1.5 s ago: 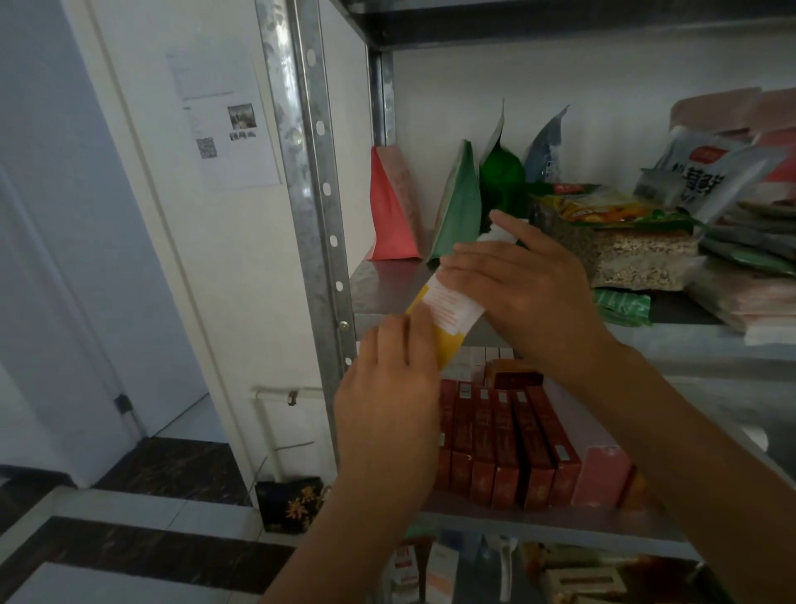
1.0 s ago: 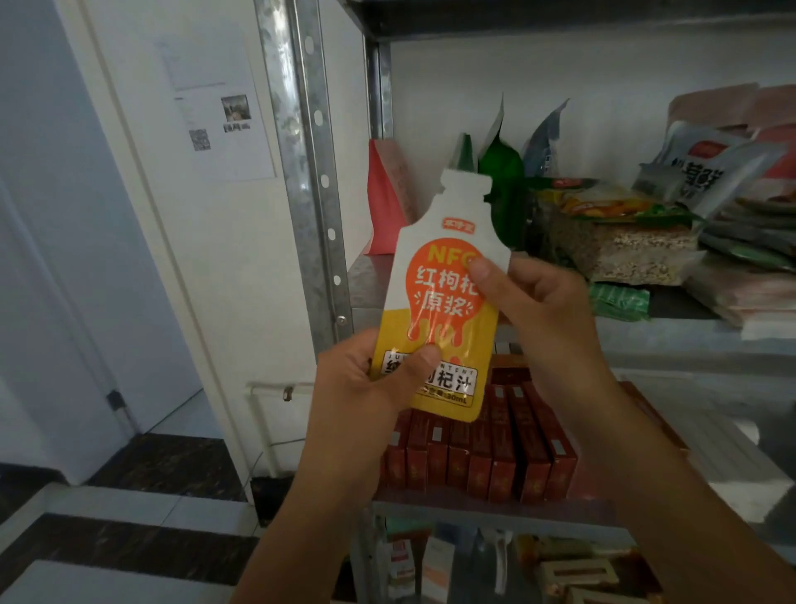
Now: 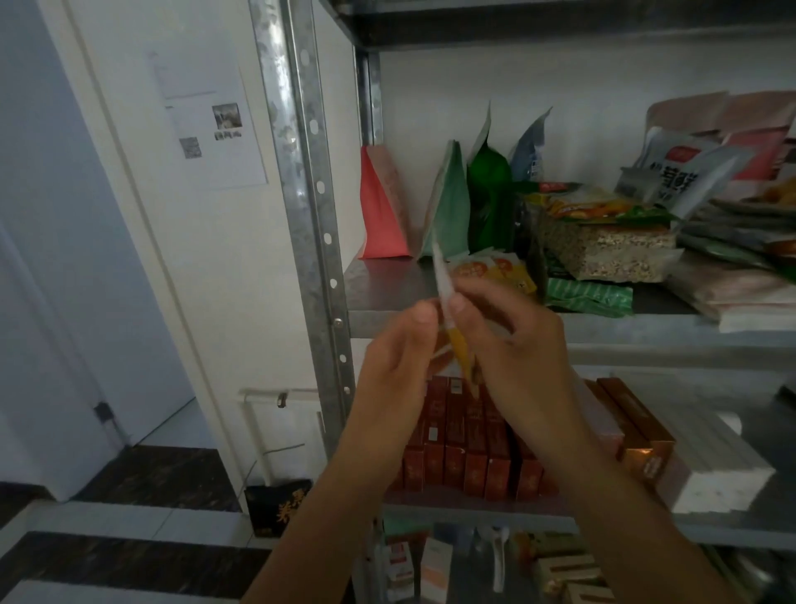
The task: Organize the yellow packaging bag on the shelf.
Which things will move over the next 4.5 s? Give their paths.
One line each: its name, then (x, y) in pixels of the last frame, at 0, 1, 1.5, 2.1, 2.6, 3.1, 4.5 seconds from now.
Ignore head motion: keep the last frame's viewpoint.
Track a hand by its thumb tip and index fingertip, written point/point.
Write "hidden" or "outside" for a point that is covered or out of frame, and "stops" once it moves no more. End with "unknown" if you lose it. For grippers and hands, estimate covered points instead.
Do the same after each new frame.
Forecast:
yellow and white juice pouch: (453, 324) (469, 267) (465, 268) (458, 259) (452, 222) (442, 228) (491, 272)
stack of yellow juice pouches: (498, 271) (498, 271) (466, 288) (454, 265) (448, 230) (439, 236) (494, 300)
left hand: (437, 304)/(469, 300) (438, 264)/(439, 256) (439, 272)/(439, 263) (451, 241)/(451, 242) (451, 221)/(429, 215) (444, 251)/(440, 231) (471, 265)/(462, 259)
right hand: (451, 292)/(433, 287) (486, 194)/(481, 222) (478, 233)/(489, 237) (463, 253)/(480, 209) (447, 224)/(461, 215) (445, 232)/(455, 224) (494, 260)/(492, 253)

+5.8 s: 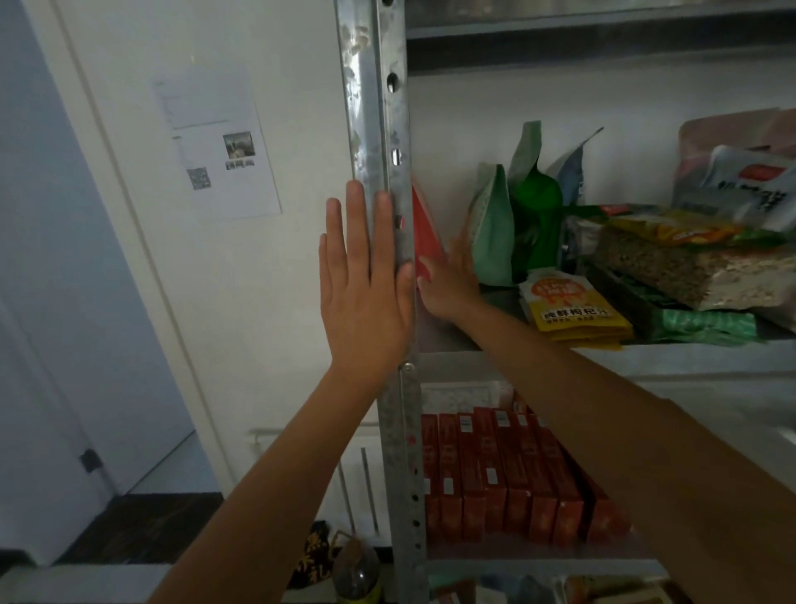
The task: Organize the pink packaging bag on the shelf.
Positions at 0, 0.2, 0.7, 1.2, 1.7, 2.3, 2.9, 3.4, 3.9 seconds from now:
pink peach tea bag: (427, 237) (427, 242) (438, 252) (449, 268) (472, 310) (532, 415) outside outside outside
left hand: (403, 254)/(372, 197) (403, 256)/(374, 199) (400, 260)/(373, 202) (398, 259)/(373, 201) (405, 257)/(376, 203) (442, 422)/(453, 455) outside outside outside
right hand: (419, 273)/(424, 249) (436, 279)/(437, 282) (469, 299)/(459, 297) (499, 320)/(483, 292) (536, 375)/(514, 346) (593, 504)/(582, 512) outside outside outside

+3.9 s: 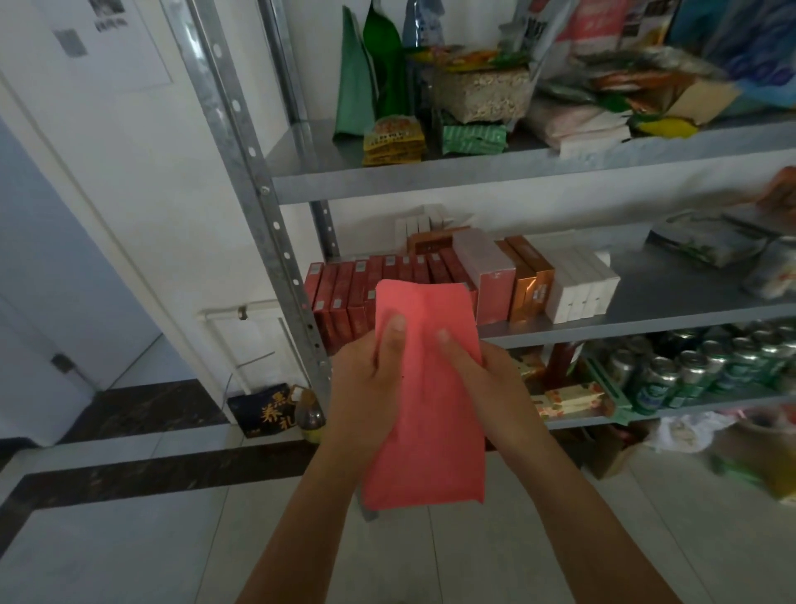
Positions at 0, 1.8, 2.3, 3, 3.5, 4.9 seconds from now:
pink peach tea bag: (425, 394) (545, 427) (524, 466) (521, 409) (465, 347) outside
left hand: (400, 317)/(406, 361) (357, 323)/(368, 334) (488, 344)/(495, 384) (483, 402)/(461, 459) (384, 359)/(421, 373) (244, 115)/(189, 59)
right hand: (436, 325)/(426, 346) (637, 336)/(592, 385) (556, 357)/(538, 372) (557, 325)/(535, 320) (546, 372)/(522, 345) (390, 86)/(455, 18)

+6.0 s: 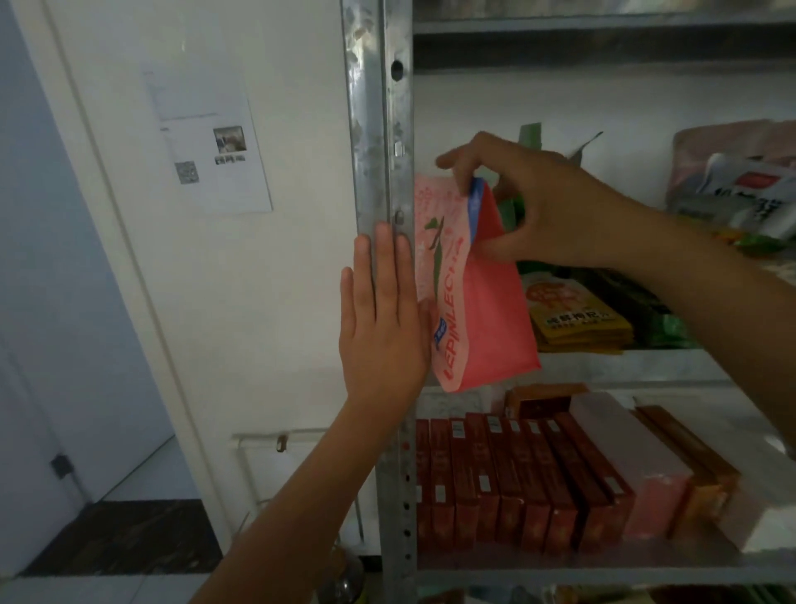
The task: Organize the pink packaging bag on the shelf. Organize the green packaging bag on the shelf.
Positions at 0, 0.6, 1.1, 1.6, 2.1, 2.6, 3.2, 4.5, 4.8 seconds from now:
pink peach tea bag: (473, 286) (432, 260) (432, 250) stops
green pineapple tea bag: (490, 242) (490, 242) (490, 242) (481, 235) (484, 230) (485, 229) (485, 230) (492, 193) (484, 181)
right hand: (468, 248)/(466, 200) (415, 204)/(425, 196) (418, 192)/(419, 196) (471, 215)/(487, 186) (467, 247)/(480, 224) (472, 228)/(475, 243) (489, 223)/(495, 241) (477, 205)/(478, 201) (505, 184)/(489, 165)

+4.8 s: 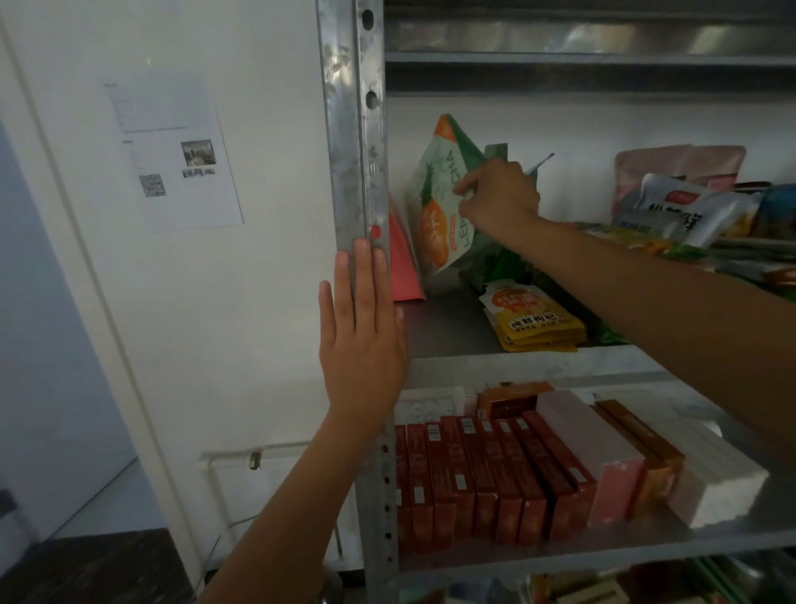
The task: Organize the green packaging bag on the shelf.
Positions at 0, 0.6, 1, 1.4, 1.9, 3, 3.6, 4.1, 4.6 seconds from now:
green pineapple tea bag: (450, 197) (552, 169) outside outside outside outside outside outside outside
left hand: (390, 301)/(366, 252) (393, 307)/(369, 254) (795, 376)/(621, 307) outside outside outside outside outside outside
right hand: (470, 200)/(454, 183) (580, 176)/(569, 162) outside outside outside outside outside outside outside

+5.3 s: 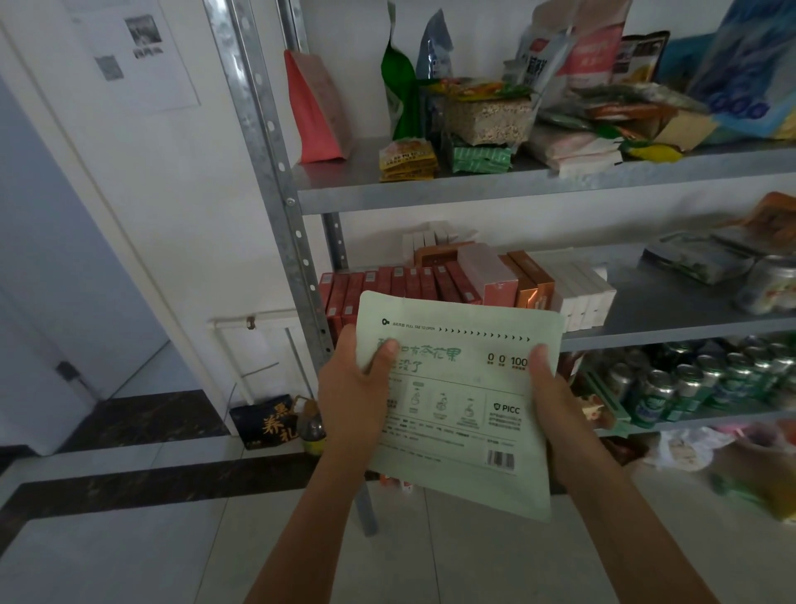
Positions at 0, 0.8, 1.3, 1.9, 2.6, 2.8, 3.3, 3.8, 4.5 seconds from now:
green pineapple tea bag: (454, 399) (505, 358) (451, 405) (449, 364) (428, 293) (415, 266) (381, 112) (322, 118) (318, 125)
left hand: (390, 335)/(382, 340) (500, 371)/(491, 378) (430, 342)/(426, 381) (347, 295)/(376, 331) (334, 249)/(344, 257) (327, 217)/(335, 231) (257, 130)/(218, 96) (266, 134)/(226, 101) (266, 114)/(221, 75)
right hand: (523, 339)/(493, 358) (532, 356)/(495, 375) (505, 347)/(465, 358) (511, 372)/(498, 342) (494, 319)/(486, 277) (451, 322)/(465, 255) (381, 176)/(413, 148) (307, 142)/(359, 115) (408, 88)/(410, 93)

